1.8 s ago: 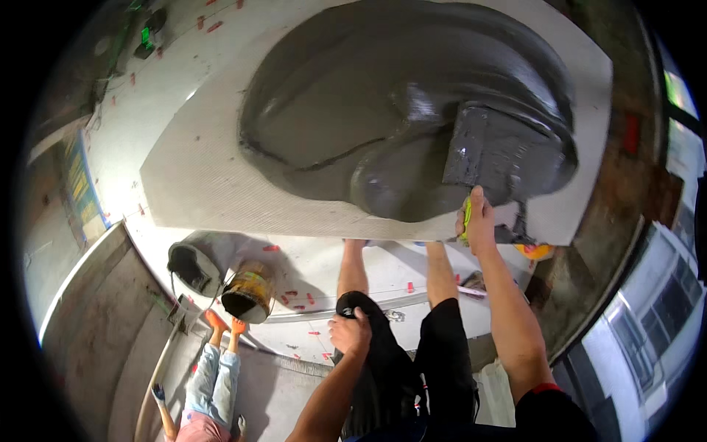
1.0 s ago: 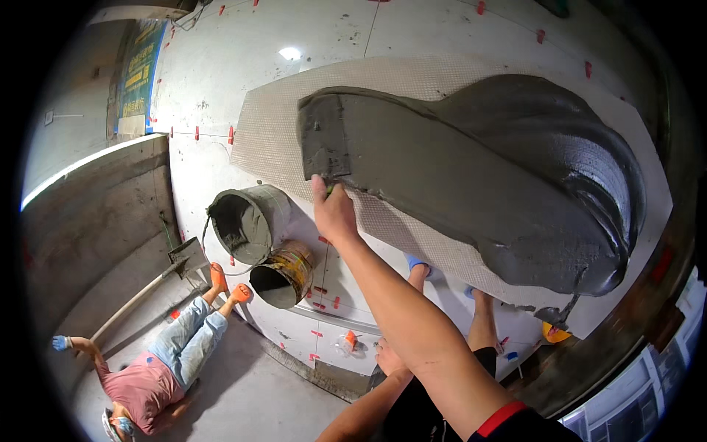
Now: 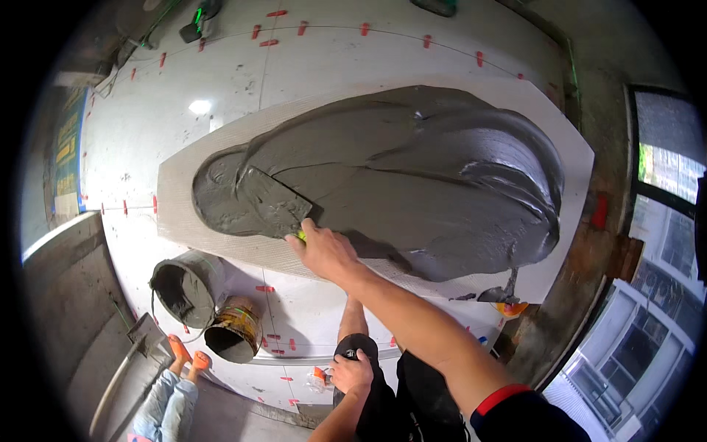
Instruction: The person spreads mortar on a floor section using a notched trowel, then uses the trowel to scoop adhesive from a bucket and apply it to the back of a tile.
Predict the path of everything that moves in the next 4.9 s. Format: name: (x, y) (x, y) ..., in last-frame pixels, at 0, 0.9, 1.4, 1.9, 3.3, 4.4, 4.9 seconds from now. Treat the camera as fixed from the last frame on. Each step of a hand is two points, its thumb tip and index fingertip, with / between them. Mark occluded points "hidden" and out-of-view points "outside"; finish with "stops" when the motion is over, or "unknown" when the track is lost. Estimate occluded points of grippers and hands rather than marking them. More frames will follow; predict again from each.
flat steel trowel with yellow-green handle: (278, 206) (433, 164) (557, 188) (522, 221) (482, 193) (492, 124) (520, 133)
right hand: (298, 231)/(317, 227) (440, 196)/(449, 201) (550, 197)/(546, 209) (522, 245)/(513, 253) (490, 222)/(481, 233) (496, 145)/(488, 154) (527, 150)/(518, 159)

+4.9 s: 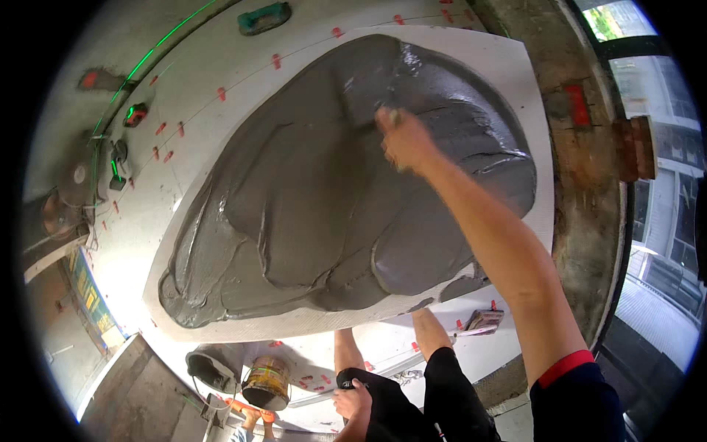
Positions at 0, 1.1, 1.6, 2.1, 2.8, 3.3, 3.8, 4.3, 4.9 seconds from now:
flat steel trowel with yellow-green handle: (368, 97) (491, 74) (515, 74) (528, 73) (539, 79) (520, 70) (518, 80) (488, 31) (506, 34)
left hand: (356, 381)/(341, 393) (373, 382)/(360, 392) (374, 381)/(359, 393) (372, 382)/(360, 394) (364, 384)/(356, 394) (365, 383)/(354, 397) (374, 381)/(362, 392) (381, 375)/(365, 391) (382, 377)/(366, 396)
right hand: (387, 110)/(393, 125) (493, 88)/(492, 103) (526, 94)/(532, 101) (540, 84)/(537, 98) (553, 92)/(547, 98) (530, 83)/(521, 91) (529, 101)/(531, 103) (502, 40)/(495, 50) (515, 47)/(520, 52)

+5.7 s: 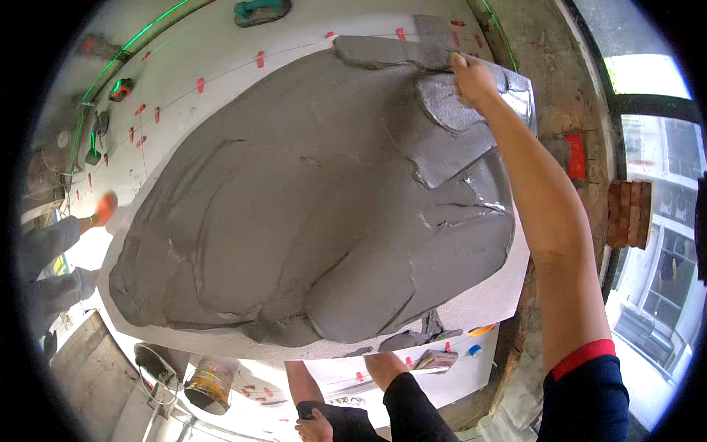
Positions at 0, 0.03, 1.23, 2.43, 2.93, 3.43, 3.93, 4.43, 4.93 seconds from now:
flat steel trowel with yellow-green handle: (439, 45) (443, 45) (280, 76) (241, 159) (156, 299) (174, 132) (146, 263) (134, 202) (125, 325)
left hand: (320, 409)/(306, 422) (319, 410)/(306, 423) (314, 413)/(301, 423) (312, 415)/(303, 426) (289, 412)/(285, 422) (275, 413)/(274, 421) (268, 411)/(269, 419) stops
right hand: (451, 57)/(456, 67) (455, 60)/(461, 68) (305, 82)/(316, 100) (267, 180)/(285, 174) (174, 316)/(183, 290) (183, 155)/(208, 128) (152, 281)/(169, 256) (142, 224)/(160, 208) (136, 341)/(144, 326)

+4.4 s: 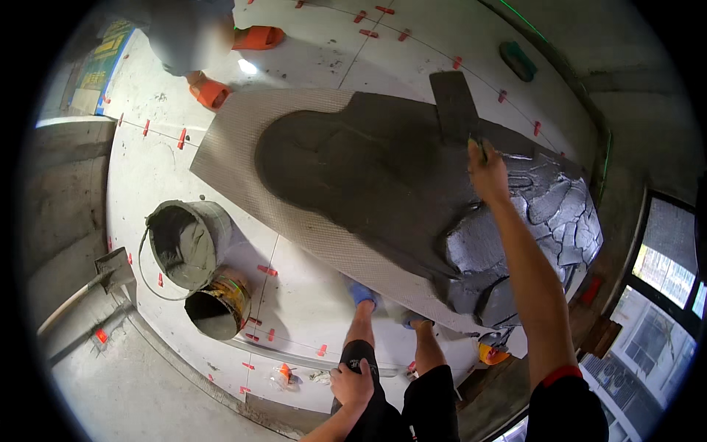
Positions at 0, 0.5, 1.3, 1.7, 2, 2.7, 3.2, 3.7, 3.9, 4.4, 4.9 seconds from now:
flat steel trowel with yellow-green handle: (457, 114) (267, 176) (473, 294) (386, 256) (272, 201) (303, 165) (263, 180) (373, 88) (421, 95) (262, 122) (265, 154)
left hand: (364, 362)/(345, 370) (360, 363)/(340, 370) (359, 381)/(333, 382) (321, 374)/(299, 376) (316, 376)/(297, 375) (311, 366)/(295, 370) (308, 361)/(291, 366) (306, 360)/(288, 365) (308, 361)/(292, 366) stops
right hand: (468, 145)/(473, 147) (282, 211)/(296, 200) (466, 321)/(455, 329) (372, 280)/(360, 290) (265, 219)/(259, 232) (326, 196)/(346, 192) (270, 203)/(287, 213) (379, 124)/(400, 132) (418, 132)/(442, 134) (277, 137)/(302, 145) (283, 163)/(303, 183)

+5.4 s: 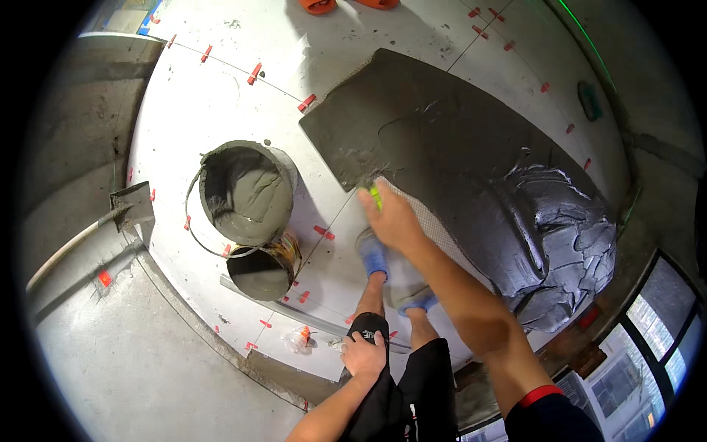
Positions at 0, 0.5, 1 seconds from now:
flat steel trowel with yellow-green handle: (351, 155) (388, 164) (409, 209)
right hand: (359, 197)/(376, 186) (396, 211)/(405, 203) (408, 261)/(416, 250)

